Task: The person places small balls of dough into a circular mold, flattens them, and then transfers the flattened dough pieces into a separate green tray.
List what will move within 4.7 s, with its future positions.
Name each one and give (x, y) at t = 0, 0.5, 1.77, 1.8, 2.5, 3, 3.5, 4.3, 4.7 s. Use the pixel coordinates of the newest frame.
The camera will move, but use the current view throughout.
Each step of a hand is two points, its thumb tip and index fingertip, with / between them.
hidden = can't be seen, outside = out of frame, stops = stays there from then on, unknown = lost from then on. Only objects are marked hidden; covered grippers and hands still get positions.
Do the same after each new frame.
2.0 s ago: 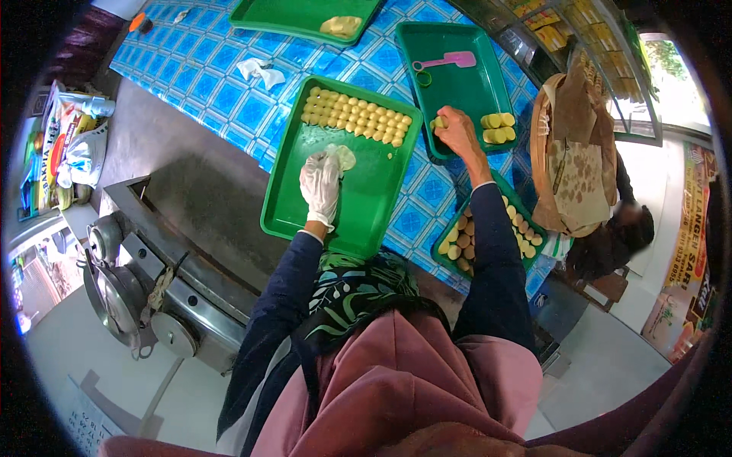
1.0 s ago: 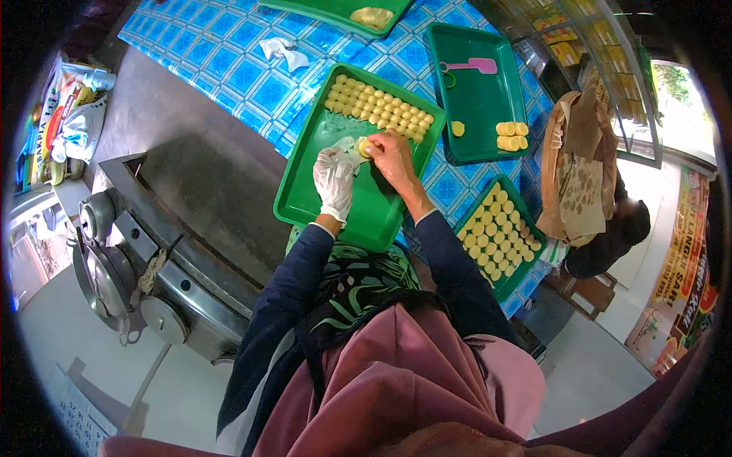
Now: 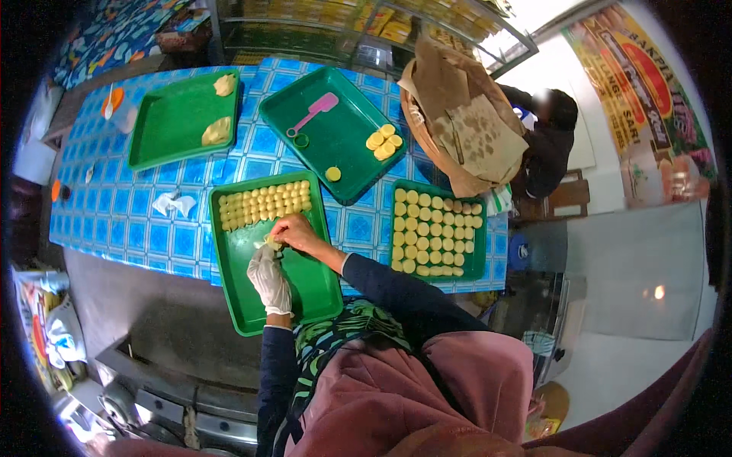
yellow filling disc: (274, 241) (288, 237) (291, 245) (290, 245) (310, 255) (321, 261) (323, 267) (320, 253) (327, 252)
thin pale dough wrapper: (271, 242) (287, 236) (290, 244) (289, 245) (309, 256) (320, 262) (324, 269) (320, 253) (327, 252)
left hand: (269, 249)/(270, 240) (280, 239)/(284, 227) (285, 248)/(284, 240) (286, 249)/(286, 240) (308, 256)/(302, 236) (320, 257)/(310, 233) (328, 272)/(320, 242) (330, 256)/(325, 242) (332, 262)/(327, 245)
right hand: (275, 237)/(274, 232) (303, 225)/(299, 223) (299, 251)/(297, 246) (300, 253)/(297, 248) (322, 256)/(316, 249) (326, 266)/(323, 252) (328, 263)/(326, 264) (350, 249)/(322, 240) (336, 228)/(318, 231)

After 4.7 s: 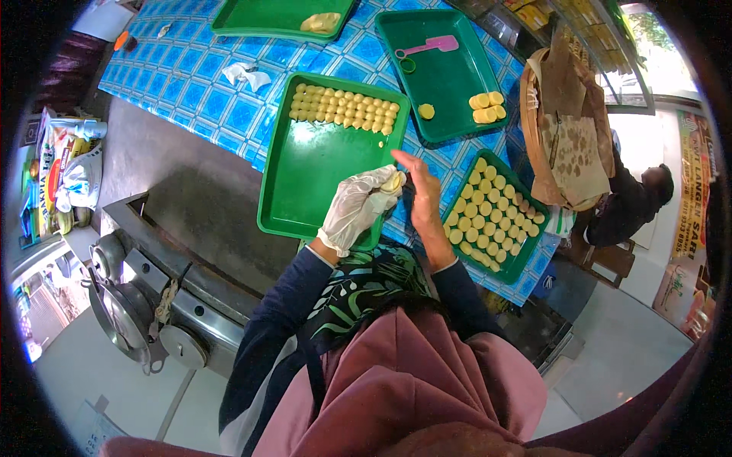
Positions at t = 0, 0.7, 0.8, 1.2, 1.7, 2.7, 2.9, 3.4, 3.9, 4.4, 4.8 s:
yellow filling disc: (393, 181) (393, 180) (392, 177) (394, 174) (396, 176) (394, 175) (392, 174) (395, 178) (393, 171) (386, 178) (376, 176)
thin pale dough wrapper: (393, 181) (393, 180) (392, 177) (395, 171) (396, 176) (394, 175) (392, 174) (395, 178) (393, 171) (386, 178) (376, 176)
left hand: (395, 193)/(397, 174) (388, 176)/(389, 166) (385, 173)/(388, 164) (381, 162)/(392, 151) (396, 177)/(399, 168) (392, 173)/(399, 163) (397, 177)/(398, 163) (398, 181)/(402, 168) (396, 172)/(400, 162) (369, 146)/(391, 134) (371, 143)/(393, 124)
right hand: (416, 161)/(393, 156) (400, 169)/(397, 169) (398, 172)/(400, 169) (395, 186)/(402, 170) (410, 175)/(404, 168) (405, 182)/(407, 168) (402, 180)/(400, 170) (403, 187)/(401, 175) (406, 175)/(398, 168) (416, 188)/(407, 137) (392, 180)/(390, 168)

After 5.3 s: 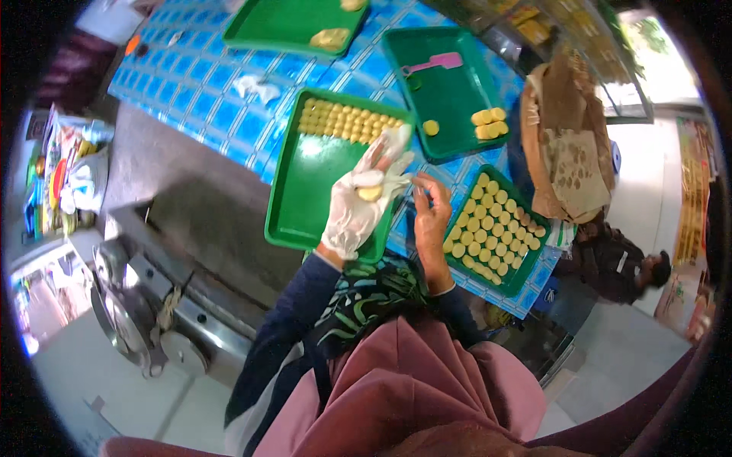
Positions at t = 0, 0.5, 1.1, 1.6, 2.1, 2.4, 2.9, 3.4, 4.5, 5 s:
yellow filling disc: (369, 191) (389, 190) (461, 166) (447, 172) (443, 173) (431, 171) (415, 184) (419, 184) (442, 202) (526, 251)
thin pale dough wrapper: (369, 191) (389, 190) (461, 166) (447, 172) (443, 173) (431, 171) (415, 184) (419, 184) (442, 202) (526, 251)
left hand: (376, 178)/(389, 136) (377, 157)/(400, 126) (410, 155)/(420, 141) (436, 170)/(446, 153) (429, 177)/(438, 159) (422, 186)/(427, 166) (411, 178)/(414, 174) (410, 183)/(418, 171) (439, 204)/(440, 200) (429, 187)/(434, 182)
right hand: (414, 188)/(414, 183) (384, 200)/(392, 179) (466, 175)/(463, 159) (453, 180)/(447, 164) (447, 178)/(442, 162) (428, 180)/(438, 165) (415, 186)/(417, 171) (411, 196)/(430, 166) (446, 206)/(445, 196) (529, 256)/(533, 254)

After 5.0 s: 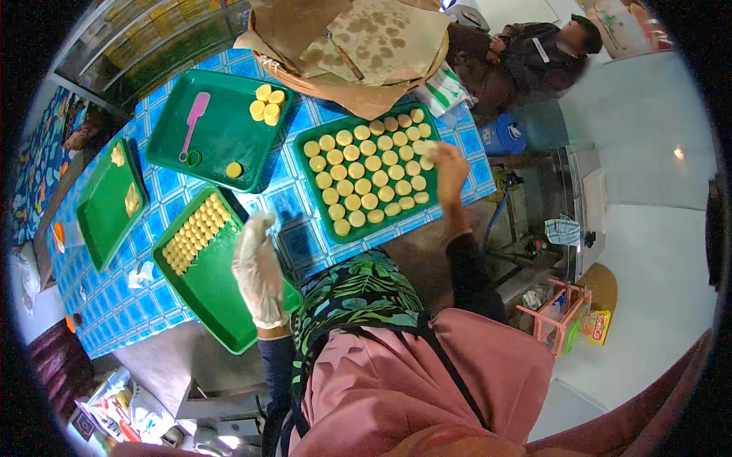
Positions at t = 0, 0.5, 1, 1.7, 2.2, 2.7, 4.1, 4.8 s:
small pale dough piece: hidden hidden hidden hidden (180, 258) (235, 260) (222, 285) (226, 263)
left hand: (253, 232)/(259, 218) (216, 280)/(216, 265) (206, 302)/(205, 293) (207, 316)/(207, 306) (221, 318)/(214, 308) (227, 286)/(212, 278) (240, 297)/(220, 285) (244, 269)/(217, 261)
right hand: (432, 150)/(434, 144) (434, 143)/(433, 137) (416, 138)/(416, 130) (209, 234)/(203, 234) (188, 260)/(184, 264) (237, 252)/(233, 252) (205, 261)/(184, 270) (241, 250)/(222, 253)

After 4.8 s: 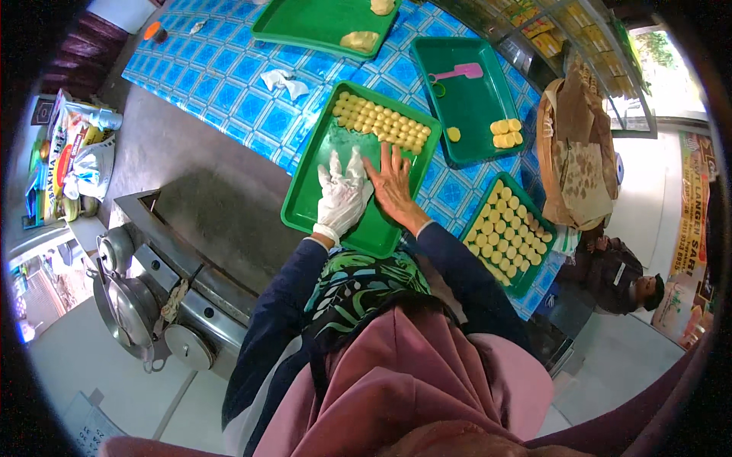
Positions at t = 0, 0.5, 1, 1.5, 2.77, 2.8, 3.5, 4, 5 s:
yellow filling disc: (454, 134) (454, 134) (454, 134) (454, 134) (450, 138) (450, 137) (358, 171) (360, 171) (364, 166)
left hand: (366, 188)/(358, 159) (365, 196)/(363, 163) (338, 195)/(341, 159) (350, 198)/(361, 163) (348, 179)/(343, 169) (350, 178)/(345, 172) (342, 170)/(334, 169) (351, 168)/(349, 171) (359, 167)/(361, 151)
right hand: (381, 175)/(366, 159) (382, 190)/(370, 169) (370, 178)/(362, 157) (374, 198)/(368, 171) (446, 137)/(451, 132) (447, 137)/(453, 132) (359, 176)/(364, 167) (354, 177)/(359, 167) (374, 173)/(375, 164)

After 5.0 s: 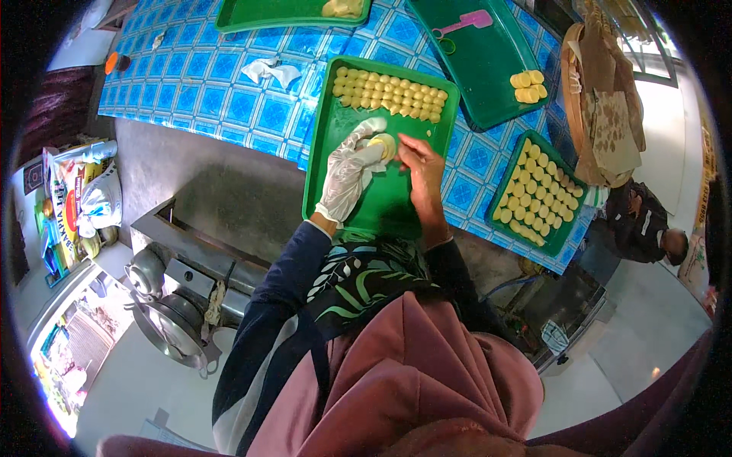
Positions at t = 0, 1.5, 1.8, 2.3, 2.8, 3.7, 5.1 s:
yellow filling disc: (383, 146) (376, 170) (384, 182) (391, 183) (392, 172) (397, 186) (394, 183)
small pale dough piece: (382, 150) (374, 169) (383, 182) (390, 183) (392, 172) (396, 183) (393, 182)
left hand: (378, 148)/(376, 126) (379, 163)/(384, 146) (384, 182)/(394, 151) (392, 174)/(401, 153) (397, 163)/(404, 154) (393, 181)/(397, 169) (396, 184)/(400, 168)
right hand: (395, 148)/(393, 137) (392, 173)/(395, 160) (397, 178)/(389, 172) (408, 187)/(392, 164) (422, 173)/(398, 148) (404, 180)/(403, 173) (389, 195)/(403, 176)

